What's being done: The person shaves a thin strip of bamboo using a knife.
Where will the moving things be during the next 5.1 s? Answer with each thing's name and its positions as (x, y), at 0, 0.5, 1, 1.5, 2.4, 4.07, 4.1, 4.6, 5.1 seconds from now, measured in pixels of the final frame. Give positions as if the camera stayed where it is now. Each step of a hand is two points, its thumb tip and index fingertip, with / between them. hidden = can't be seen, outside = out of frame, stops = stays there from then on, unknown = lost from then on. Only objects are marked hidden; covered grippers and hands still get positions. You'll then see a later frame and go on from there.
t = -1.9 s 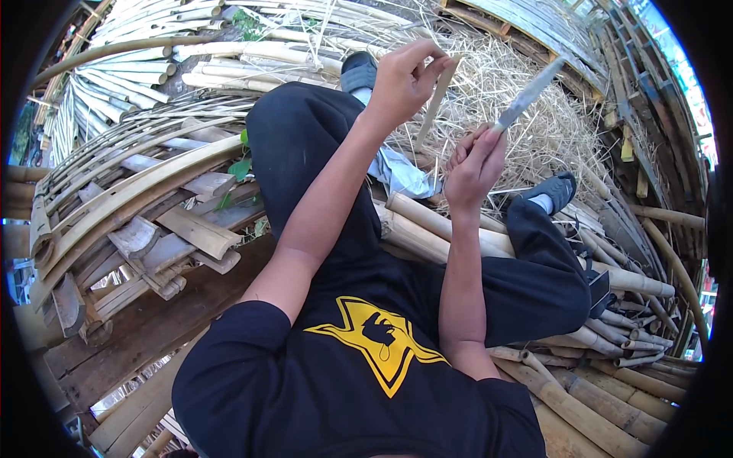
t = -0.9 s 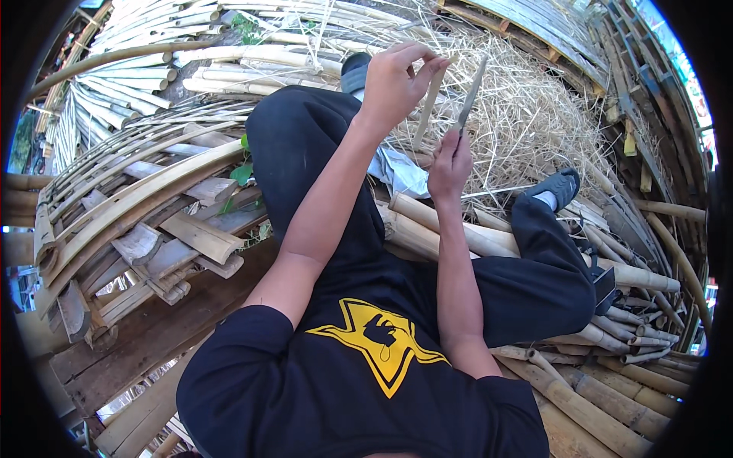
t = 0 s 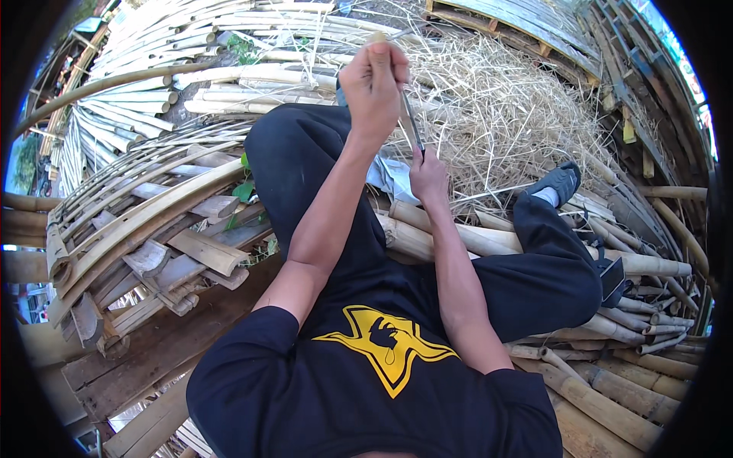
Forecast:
knife with black handle: (415, 128) (458, 131) (493, 142) (647, 70) (628, 97) (476, 95) (475, 95) (453, 153) (485, 121)
thin bamboo strip: (402, 109) (267, 50) (352, 103) (495, 11) (508, 113) (485, 118) (484, 117) (423, 115) (408, 104)
left hand: (382, 45)/(404, 65) (70, 98)/(168, 22) (225, 115)/(282, 60) (260, 151)/(306, 112) (298, 59)/(263, 61) (456, 86)/(450, 94) (453, 83)/(451, 85) (450, 97)/(451, 131) (332, 61)/(391, 82)
right hand: (417, 148)/(421, 159) (445, 138)/(433, 151) (483, 124)/(480, 129) (632, 52)/(624, 51) (610, 91)/(605, 101) (466, 104)/(464, 120) (465, 103)/(462, 119) (432, 123)/(434, 139) (465, 121)/(462, 135)

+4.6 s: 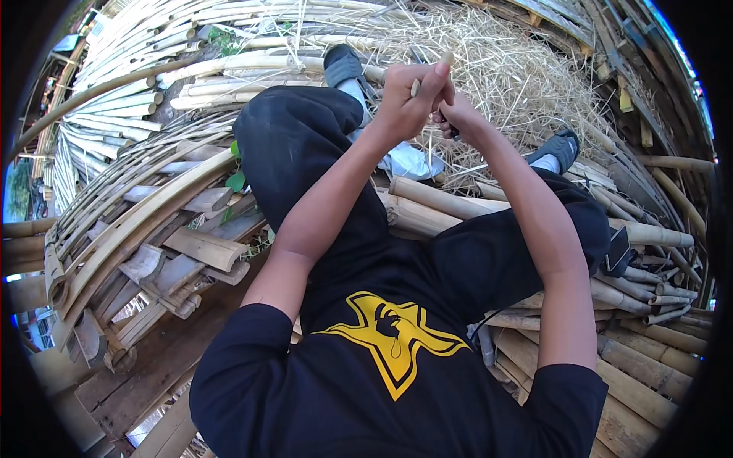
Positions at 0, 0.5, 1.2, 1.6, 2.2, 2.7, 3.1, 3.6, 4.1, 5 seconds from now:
knife with black handle: (450, 126) (481, 92) (477, 92) (512, 102) (529, 106) (507, 92) (401, 107) (404, 94) (401, 97) (411, 98)
thin bamboo strip: (417, 88) (402, 76) (411, 67) (382, 94) (394, 101) (395, 94) (386, 90) (394, 88) (393, 91) (400, 99)
left hand: (446, 67)/(448, 102) (319, 38)/(381, 55) (352, 58)/(393, 71) (312, 75)/(349, 63) (329, 73)/(349, 57) (355, 66)/(381, 51) (368, 55)/(373, 28) (382, 50)/(388, 18) (385, 56)/(380, 17) (373, 53)/(361, 32)
right hand: (427, 96)/(429, 113) (460, 92)/(458, 107) (471, 98)/(470, 113) (503, 103)/(500, 115) (519, 104)/(516, 115) (499, 91)/(497, 104) (403, 121)/(405, 132) (412, 111)/(414, 123) (412, 117)/(415, 127) (419, 119)/(420, 136)

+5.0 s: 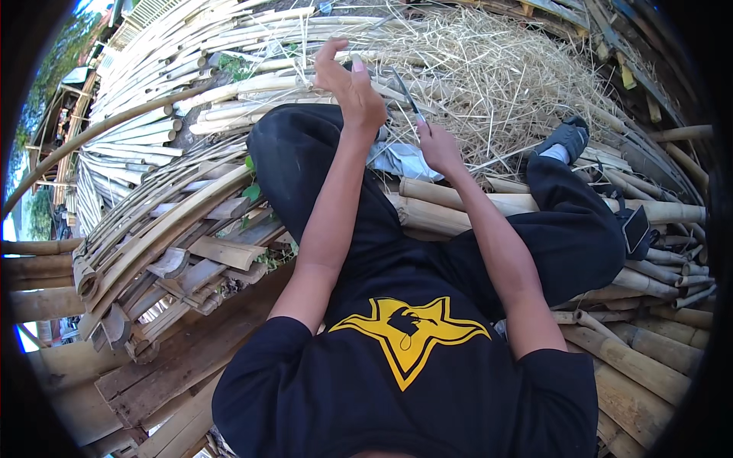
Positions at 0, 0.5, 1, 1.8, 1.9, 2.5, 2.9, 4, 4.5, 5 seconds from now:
knife with black handle: (411, 103) (423, 95) (428, 105) (435, 56) (458, 29) (476, 50) (432, 93) (431, 111) (470, 83) (454, 127)
thin bamboo strip: (392, 103) (401, 84) (404, 86) (403, 89) (406, 92) (403, 88) (407, 90) (411, 93) (406, 87) (405, 91)
left hand: (360, 65)/(347, 47) (380, 56)/(375, 70) (385, 54)/(378, 68) (384, 51)/(377, 64) (386, 51)/(380, 63) (387, 50)/(380, 60) (392, 51)/(387, 61) (397, 57)/(392, 63) (388, 54)/(382, 64) (381, 46)/(375, 58)
right hand: (420, 122)/(425, 139) (429, 109)/(426, 131) (429, 122)/(432, 136) (438, 81)/(435, 97) (450, 66)/(440, 84) (458, 76)/(442, 87) (437, 102)/(430, 117) (426, 120)/(430, 128) (444, 99)/(439, 105) (450, 142)/(464, 148)

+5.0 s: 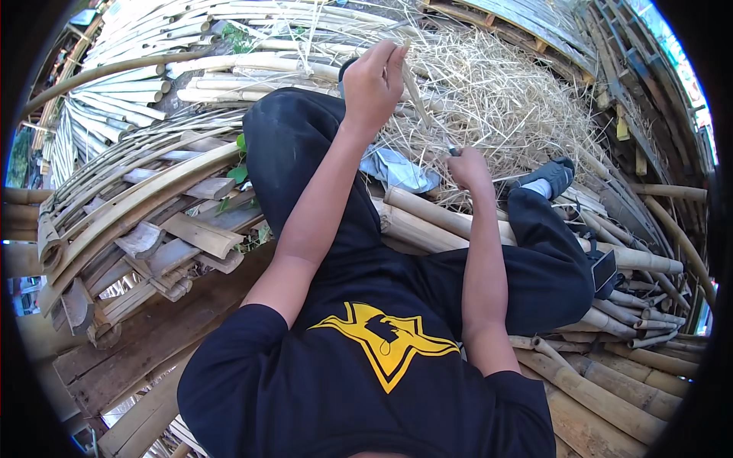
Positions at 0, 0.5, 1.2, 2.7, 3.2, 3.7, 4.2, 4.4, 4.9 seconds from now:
knife with black handle: (448, 143) (427, 123) (427, 127) (426, 117) (427, 133) (421, 133) (424, 143) (449, 163) (483, 122)
thin bamboo strip: (418, 101) (417, 98) (418, 103) (418, 91) (420, 96) (426, 107) (443, 128) (459, 104) (362, 93)
left hand: (406, 51)/(396, 61) (416, 57)/(401, 70) (422, 61)/(410, 72) (412, 53)/(401, 66) (410, 62)/(403, 73) (429, 83)/(424, 99) (451, 125)/(433, 134) (356, 188)/(379, 141) (204, 87)/(277, 99)
right hand: (441, 158)/(453, 166) (434, 138)/(437, 139) (428, 133)/(433, 138) (427, 127)/(423, 143) (424, 133)/(426, 144) (412, 138)/(414, 157) (423, 143)/(427, 149) (443, 158)/(445, 166) (470, 105)/(449, 116)

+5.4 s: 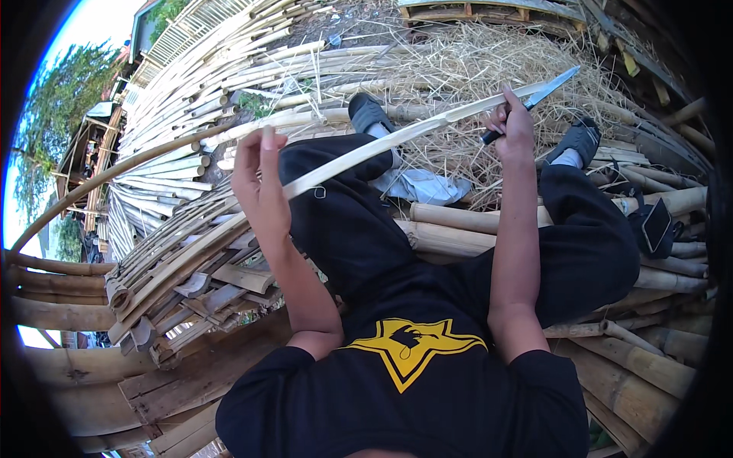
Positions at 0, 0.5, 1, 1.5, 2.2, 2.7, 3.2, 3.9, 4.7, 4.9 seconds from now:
knife with black handle: (536, 98) (528, 78) (484, 92) (422, 117) (466, 115) (471, 116) (568, 67) (455, 124) (558, 58) (600, 64)
thin bamboo strip: (407, 134) (460, 139) (418, 158) (408, 159) (434, 150) (439, 167) (405, 176) (432, 165) (415, 201) (405, 200)
left hand: (269, 138)/(278, 132) (425, 201)/(426, 191) (420, 166)/(425, 183) (410, 150)/(416, 158) (441, 138)/(451, 151) (450, 142)/(452, 153) (411, 154)/(421, 168) (445, 144)/(440, 157) (416, 202)/(411, 219) (418, 196)/(414, 212)
right hand: (506, 86)/(504, 104) (496, 81)/(490, 96) (467, 97)/(476, 124) (446, 127)/(456, 125) (492, 122)/(502, 118) (490, 110)/(493, 107) (563, 73)/(574, 78) (481, 125)/(487, 122) (563, 68)/(567, 68) (594, 71)/(602, 77)

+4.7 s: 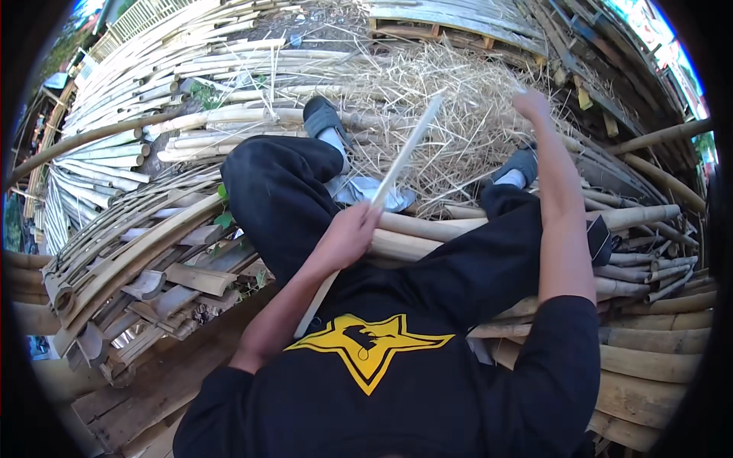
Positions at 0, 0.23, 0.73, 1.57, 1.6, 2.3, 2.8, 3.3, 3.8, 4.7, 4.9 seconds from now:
knife with black handle: (518, 88) (557, 98) (436, 110) (430, 126) (428, 128) (424, 124) (445, 106) (411, 134) (415, 129) (421, 122) (462, 80)
thin bamboo strip: (374, 206) (363, 205) (386, 162) (403, 153) (401, 155) (399, 168) (401, 161) (396, 159) (390, 167) (399, 162) (398, 170)
left hand: (376, 207)/(369, 223) (376, 201)/(371, 216) (401, 158)/(399, 162) (415, 137)/(421, 148) (415, 138)/(420, 149) (415, 145)/(415, 161) (412, 145)/(412, 161) (407, 143)/(407, 160) (411, 150)/(409, 166) (411, 145)/(410, 162) (402, 152)/(399, 167)
right hand: (521, 98)/(524, 98) (550, 103)/(556, 109) (442, 120)/(465, 127) (449, 136)/(458, 137) (448, 137)/(457, 139) (453, 121)/(459, 119) (459, 115)/(468, 117) (429, 134)/(440, 135) (466, 103)/(473, 103) (436, 128)/(443, 127) (469, 91)/(475, 91)

